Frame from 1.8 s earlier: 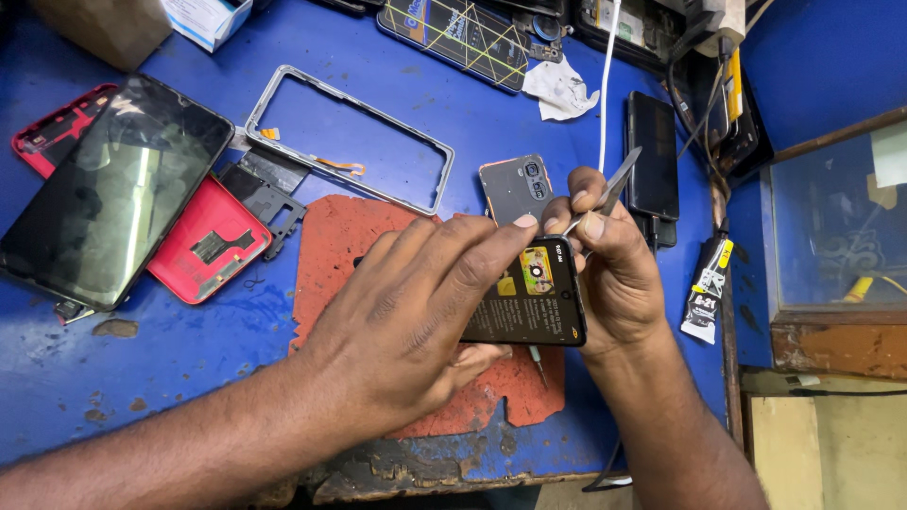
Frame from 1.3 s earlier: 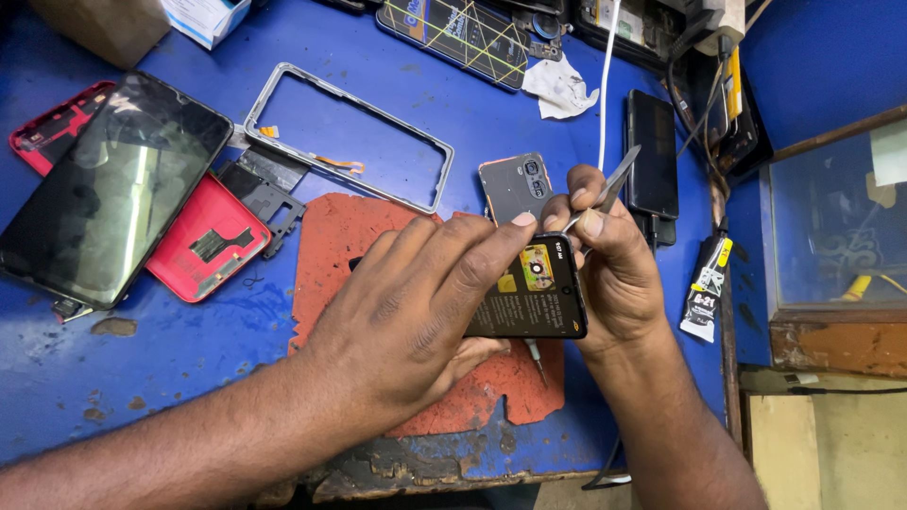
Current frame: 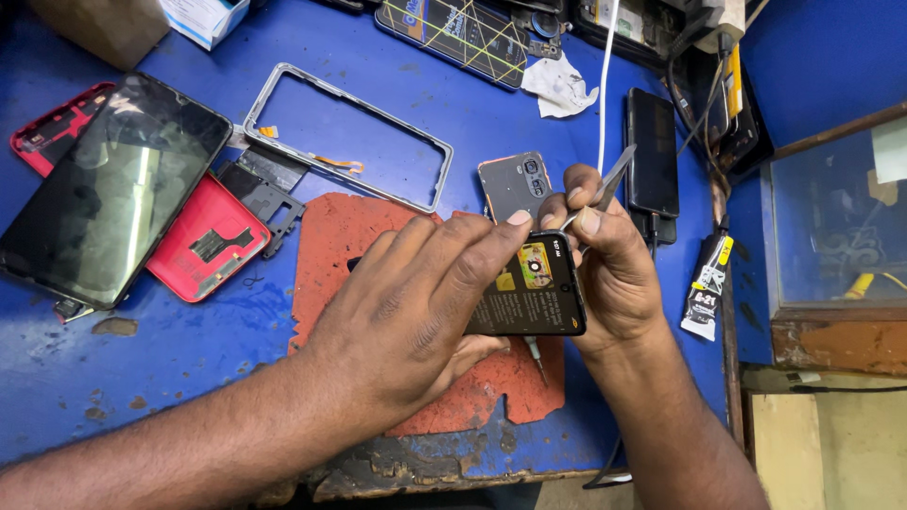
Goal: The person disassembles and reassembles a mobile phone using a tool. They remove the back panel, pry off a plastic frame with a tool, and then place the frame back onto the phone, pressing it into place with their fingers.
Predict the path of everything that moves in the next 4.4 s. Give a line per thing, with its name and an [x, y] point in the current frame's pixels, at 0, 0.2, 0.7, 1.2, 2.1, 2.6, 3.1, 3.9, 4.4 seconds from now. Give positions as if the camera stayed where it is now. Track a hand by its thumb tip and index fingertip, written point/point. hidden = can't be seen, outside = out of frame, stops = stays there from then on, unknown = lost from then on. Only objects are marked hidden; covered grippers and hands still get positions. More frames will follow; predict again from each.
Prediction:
smartphone with open back: [502, 289] [503, 287] [424, 195] [398, 177] [437, 161] [420, 170] [431, 169] [423, 180] [434, 166]
metal tweezers: [607, 188] [608, 188] [643, 179] [479, 264] [501, 234] [492, 238] [496, 238] [491, 245] [496, 237]
left hand: [498, 363]/[522, 218] [498, 361]/[522, 216] [491, 261]/[372, 74] [408, 157]/[335, 60] [312, 109]/[377, 46] [313, 93]/[354, 73] [385, 226]/[379, 31] [377, 138]/[378, 87] [376, 232]/[377, 21]
right hand: [585, 218]/[582, 200] [584, 216]/[581, 199] [623, 178]/[588, 203] [429, 298]/[434, 220] [456, 273]/[456, 207] [447, 288]/[449, 212] [448, 283]/[447, 214] [443, 290]/[438, 231] [449, 285]/[447, 224]

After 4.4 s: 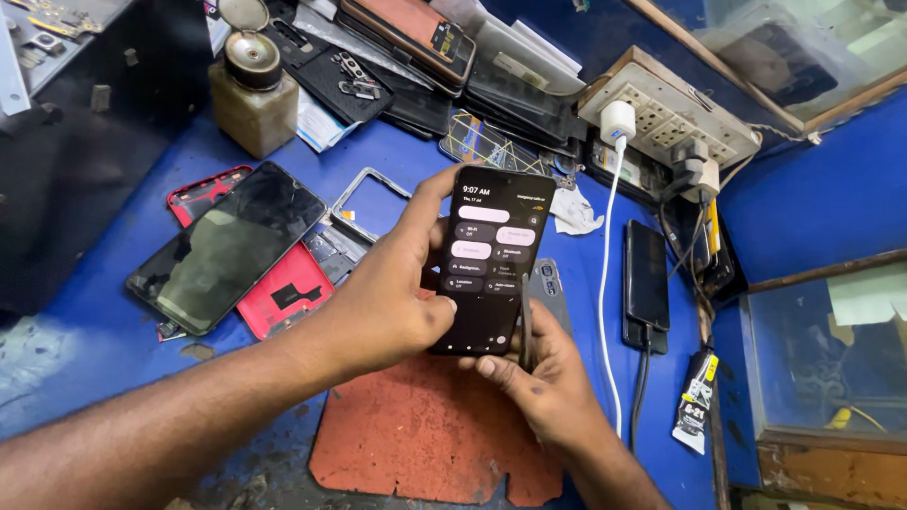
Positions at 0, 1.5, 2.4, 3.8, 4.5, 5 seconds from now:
smartphone with open back: [489, 261] [490, 262] [486, 267] [428, 246] [439, 251] [450, 265]
metal tweezers: [526, 324] [526, 327] [522, 330] [616, 305] [579, 290] [573, 289]
left hand: [446, 300]/[475, 165] [440, 297]/[465, 175] [455, 236]/[476, 188] [426, 209]/[446, 207] [413, 178]/[495, 226] [418, 194]/[498, 220]
right hand: [483, 360]/[486, 310] [481, 362]/[486, 311] [477, 365]/[482, 311] [559, 326]/[561, 285] [577, 303]/[589, 286] [575, 306]/[587, 289]

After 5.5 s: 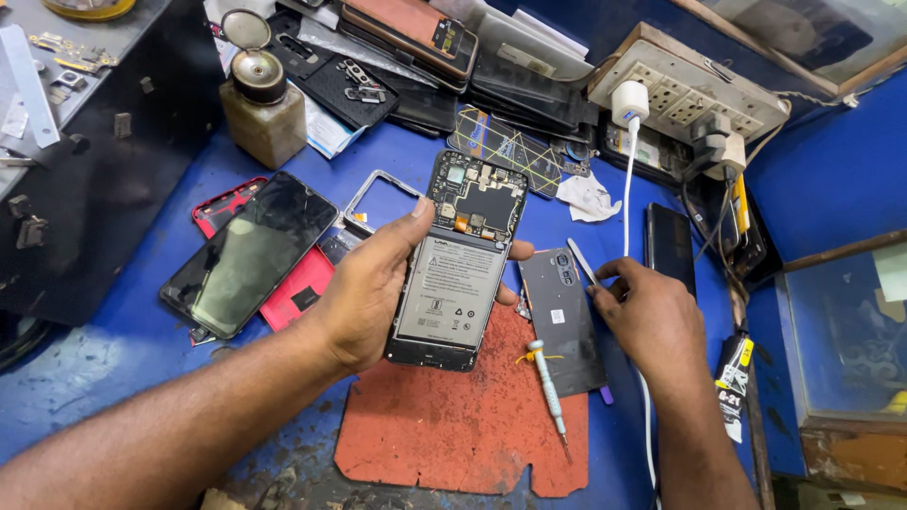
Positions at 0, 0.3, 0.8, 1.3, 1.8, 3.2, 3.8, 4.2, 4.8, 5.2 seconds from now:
smartphone with open back: [456, 261] [457, 260] [454, 260] [453, 259] [451, 264] [341, 193] [332, 197] [331, 309] [417, 419] [453, 426]
dark grey phone back panel: [561, 320] [561, 320] [561, 320] [561, 320] [561, 320] [588, 314] [611, 308] [584, 304] stops
left hand: [423, 196]/[503, 213] [424, 198]/[504, 222] [419, 198]/[500, 223] [421, 194]/[500, 219] [423, 188]/[506, 218] [282, 128]/[389, 145] [240, 161]/[370, 158] [251, 306]/[346, 250] [376, 486]/[349, 353] [335, 446]/[309, 335]
right hand: [594, 293]/[604, 274] [607, 272]/[611, 258] [576, 312]/[563, 299] [565, 323]/[549, 310] [558, 322]/[546, 309] [575, 300]/[592, 247] [624, 287]/[633, 254] [607, 287]/[608, 280] outside/[425, 414] [453, 496]/[473, 408]

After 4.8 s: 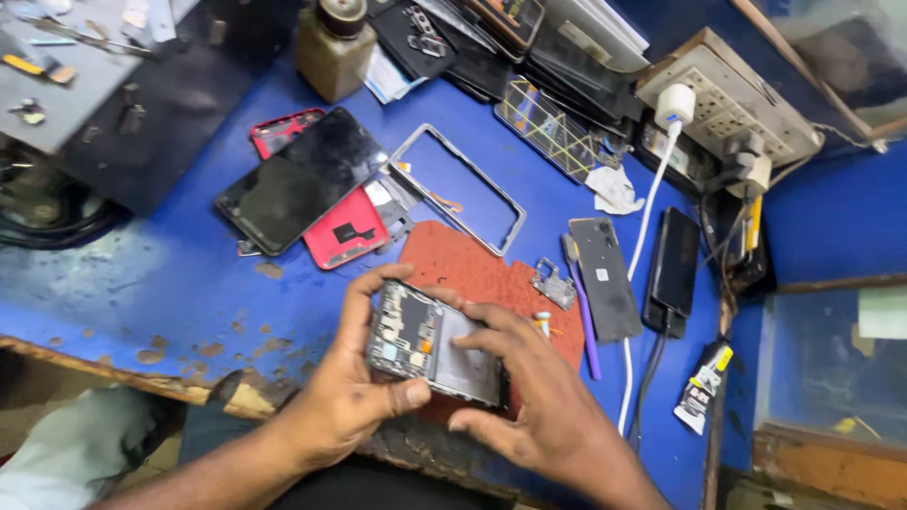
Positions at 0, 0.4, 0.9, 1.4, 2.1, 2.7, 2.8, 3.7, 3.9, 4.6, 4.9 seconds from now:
smartphone with open back: [439, 348] [466, 363] [455, 369] [463, 368] stops
silver phone frame: [456, 190] [456, 190] [456, 190] [456, 190] [530, 236] [479, 369] [469, 371] [468, 383] [467, 383] [474, 380] [474, 375]
left hand: [427, 387]/[408, 271] [392, 346]/[384, 244] [380, 309]/[393, 248] [380, 267]/[407, 207] [363, 267]/[389, 218] [381, 389]/[402, 355] [378, 400]/[399, 363] [392, 412]/[404, 379] [394, 415]/[414, 372] [393, 420]/[405, 380] [394, 422]/[407, 375]
right hand: [457, 425]/[469, 339] [471, 418]/[505, 346] [469, 426]/[490, 349] [503, 286]/[527, 223] [538, 289]/[541, 242] [502, 422]/[485, 383] [499, 424]/[478, 386] [494, 419]/[465, 381] [493, 421]/[469, 378] [497, 419]/[475, 378] [493, 415]/[476, 384]

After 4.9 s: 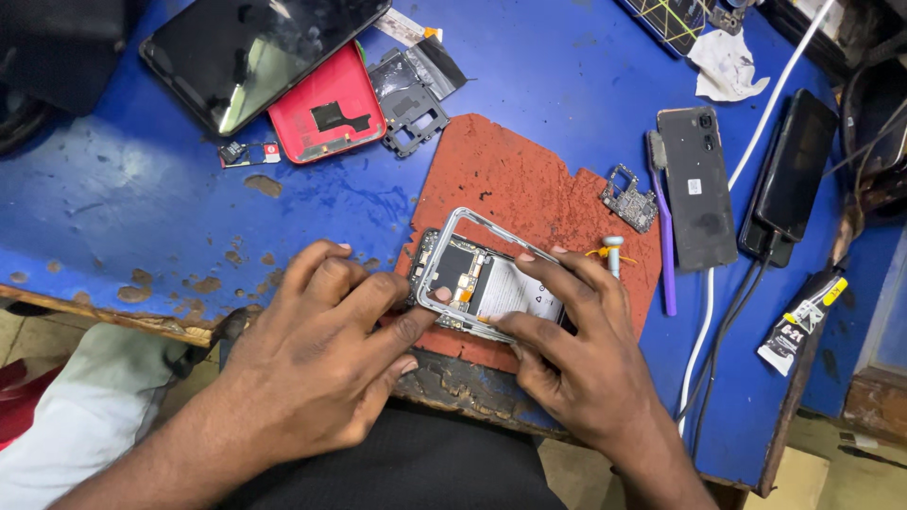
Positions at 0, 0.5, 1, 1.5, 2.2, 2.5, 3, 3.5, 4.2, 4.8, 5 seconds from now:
left hand: [405, 368]/[420, 316] [402, 371]/[431, 321] [412, 378]/[452, 319] [412, 375]/[453, 324] [405, 374]/[446, 325] [414, 370]/[455, 323] [416, 370]/[453, 317] [419, 371]/[451, 318] [420, 365]/[452, 308] [407, 364]/[430, 329] [396, 337]/[424, 297]
right hand: [521, 352]/[504, 321] [516, 354]/[496, 324] [515, 353]/[497, 313] [515, 357]/[495, 325] [519, 367]/[491, 327] [516, 369]/[487, 322] [515, 368]/[488, 322] [511, 363]/[482, 316] [518, 355]/[489, 309] [514, 350]/[522, 276] [514, 352]/[525, 282]

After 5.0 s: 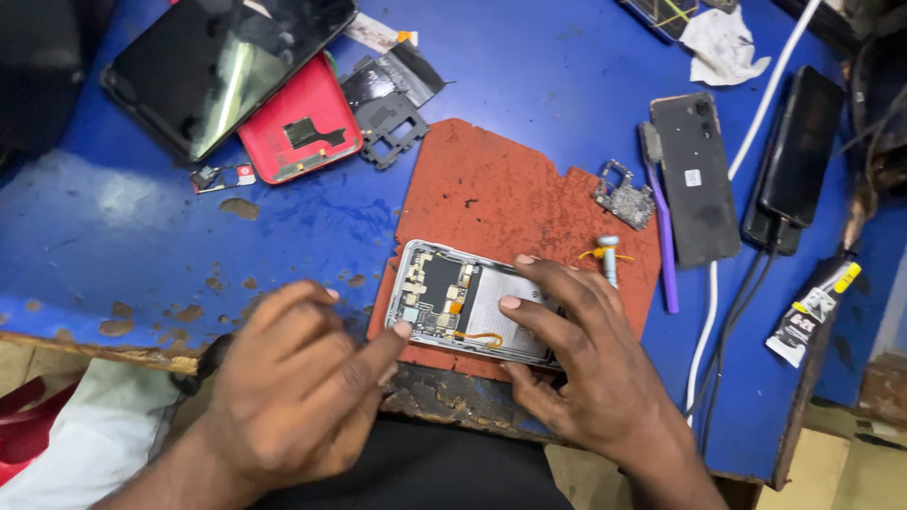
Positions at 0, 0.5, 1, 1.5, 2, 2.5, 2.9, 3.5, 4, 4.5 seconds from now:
smartphone with open back: [478, 305] [478, 305] [478, 305] [478, 305] [478, 305] [478, 305] [480, 305] [484, 309] [480, 312] [490, 323]
silver phone frame: [475, 305] [499, 306] [496, 303] [501, 304] [495, 306] [486, 306] [483, 308] [483, 313] [478, 321] [488, 337]
black motherboard cover with foil: [391, 103] [391, 103] [408, 110] [427, 202] [459, 305] [460, 301] [457, 305] [457, 305] [450, 316] [461, 334]
left hand: [377, 366]/[401, 325] [380, 193]/[387, 93] [381, 174]/[407, 46] [395, 270]/[405, 138] [403, 347]/[465, 207] [402, 333]/[415, 176] [388, 346]/[404, 185] [389, 346]/[404, 195] [402, 360]/[433, 221] [416, 397]/[445, 228]
right hand: [507, 367]/[511, 299] [516, 372]/[556, 305] [510, 367]/[561, 310] [515, 363]/[571, 321] [515, 360]/[567, 320] [506, 364]/[554, 319] [504, 362]/[539, 310] [502, 366]/[534, 307] [490, 373]/[513, 285] [487, 370]/[550, 315]

